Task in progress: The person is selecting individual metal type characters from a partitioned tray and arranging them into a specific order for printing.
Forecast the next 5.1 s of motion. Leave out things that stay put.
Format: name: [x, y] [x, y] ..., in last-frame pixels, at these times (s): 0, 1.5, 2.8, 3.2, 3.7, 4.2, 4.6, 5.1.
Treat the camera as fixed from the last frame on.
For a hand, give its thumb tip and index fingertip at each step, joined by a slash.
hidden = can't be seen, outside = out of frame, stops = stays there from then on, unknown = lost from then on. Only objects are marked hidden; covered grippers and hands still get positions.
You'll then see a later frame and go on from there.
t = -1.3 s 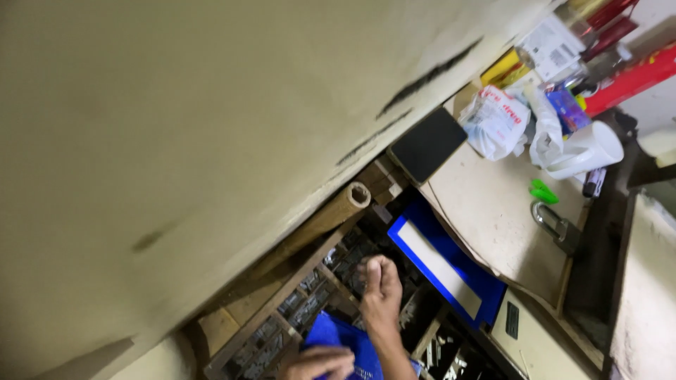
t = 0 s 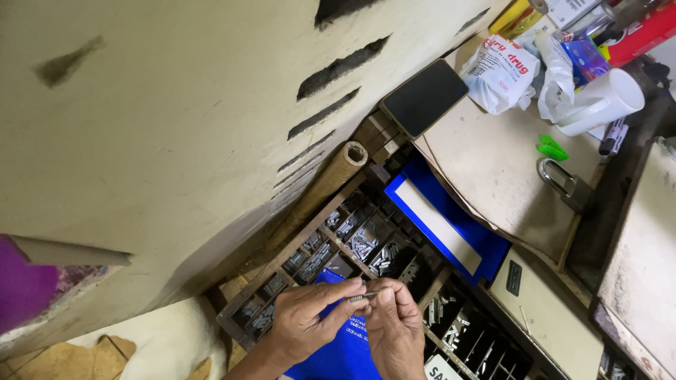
row of metal type characters: [358, 299] [316, 282] [441, 376] outside outside outside outside outside
single metal type piece: hidden hidden [445, 375] outside outside outside outside outside
left hand: [361, 303]/[358, 279] [322, 285]/[320, 268] [427, 379]/[447, 370] outside outside/[440, 365] outside outside outside
right hand: [385, 292]/[370, 290] [364, 190]/[367, 199] outside/[442, 378] outside outside outside outside outside

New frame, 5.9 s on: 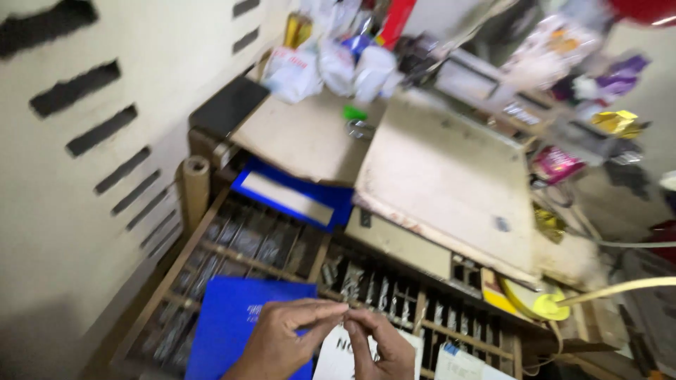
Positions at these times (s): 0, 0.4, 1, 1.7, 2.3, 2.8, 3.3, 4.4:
row of metal type characters: [342, 316] [437, 192] [409, 192] [407, 192] [409, 193] [405, 192] [408, 195] [410, 177]
left hand: [341, 320]/[347, 308] [440, 206]/[455, 165] [418, 201]/[413, 173] [417, 204]/[416, 173] [419, 204]/[421, 177] [413, 199]/[419, 173] [411, 201]/[422, 170] [407, 180]/[442, 128]
right hand: [350, 319]/[346, 318] [450, 210]/[441, 193] [423, 205]/[414, 191] [418, 204]/[412, 190] [416, 211]/[414, 198] [415, 208]/[408, 197] [421, 220]/[418, 193] [424, 186]/[415, 173]

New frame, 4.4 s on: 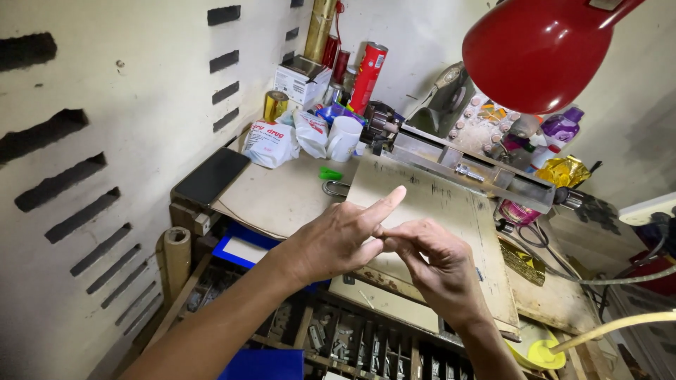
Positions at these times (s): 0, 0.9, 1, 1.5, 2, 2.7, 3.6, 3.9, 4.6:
row of metal type characters: [377, 236] [367, 258] [372, 256] [372, 251] [372, 245] [367, 246] [377, 246] stops
left hand: [377, 238]/[399, 191] [367, 262]/[358, 259] [371, 260]/[363, 261] [366, 238]/[361, 239] [371, 250]/[376, 236] [371, 254]/[373, 242] [377, 256]/[383, 241] [376, 257]/[386, 240] [372, 257]/[378, 235]
right hand: [390, 245]/[380, 233] [389, 263]/[385, 257] [382, 263]/[376, 255] [388, 253]/[381, 249] [379, 251]/[373, 246] [374, 253]/[363, 248] [382, 255]/[380, 221] [380, 255]/[377, 223] [381, 259]/[381, 230]

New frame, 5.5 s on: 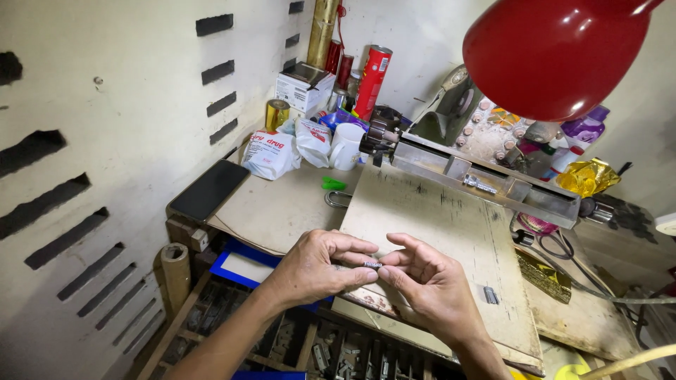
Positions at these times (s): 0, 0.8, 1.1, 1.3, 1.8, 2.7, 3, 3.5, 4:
row of metal type characters: [372, 265] [367, 262] [367, 262] [370, 264] [370, 264] [382, 276] [387, 286] [398, 324] [410, 366]
left hand: [376, 278]/[379, 251] [372, 276]/[375, 252] [373, 276]/[374, 266] [376, 277]/[378, 261] [375, 276]/[379, 260] [391, 292]/[393, 266] [397, 304]/[403, 279] [414, 343]/[421, 320] [414, 352]/[425, 342]
right hand: [382, 277]/[386, 240] [375, 271]/[375, 247] [377, 272]/[378, 243] [384, 272]/[388, 230] [382, 269]/[387, 230] [396, 302]/[424, 246] [392, 315]/[425, 253] [394, 346]/[420, 288] [400, 378]/[418, 318]

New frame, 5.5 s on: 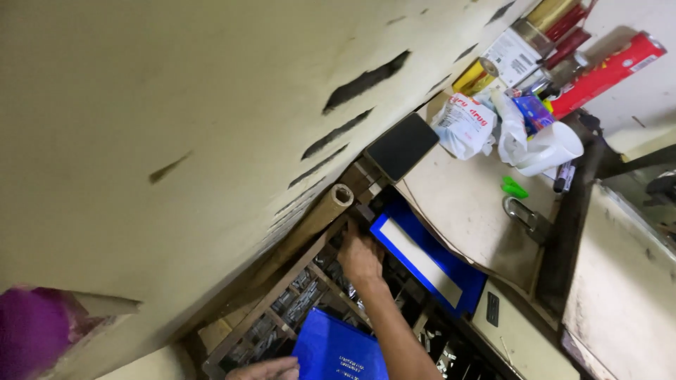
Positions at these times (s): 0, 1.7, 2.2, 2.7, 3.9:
wooden partitioned type tray: [370, 322] [370, 322] [370, 322] [370, 322] [383, 345]
left hand: [300, 371]/[301, 355] [296, 344]/[296, 332] unknown
right hand: [345, 236]/[347, 217] [339, 243]/[351, 214] [345, 236]/[347, 234] [370, 273]/[362, 263] outside

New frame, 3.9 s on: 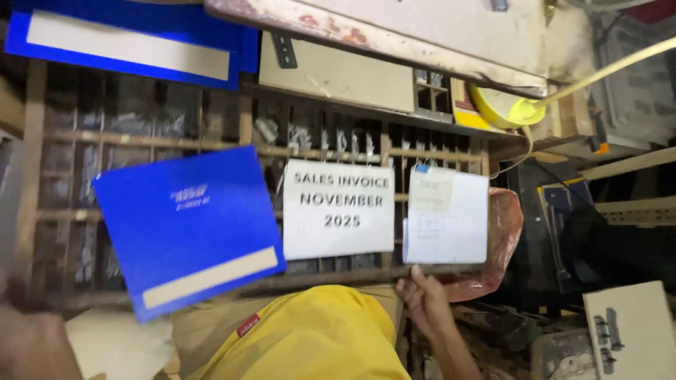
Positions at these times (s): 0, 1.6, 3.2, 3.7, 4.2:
wooden partitioned type tray: [264, 195] [280, 227] [265, 240] [196, 219] [155, 227]
right hand: [412, 267]/[409, 280] [376, 331]/[367, 336] [373, 322]/[378, 326] [188, 214]/[182, 198] [58, 138]/[108, 145]

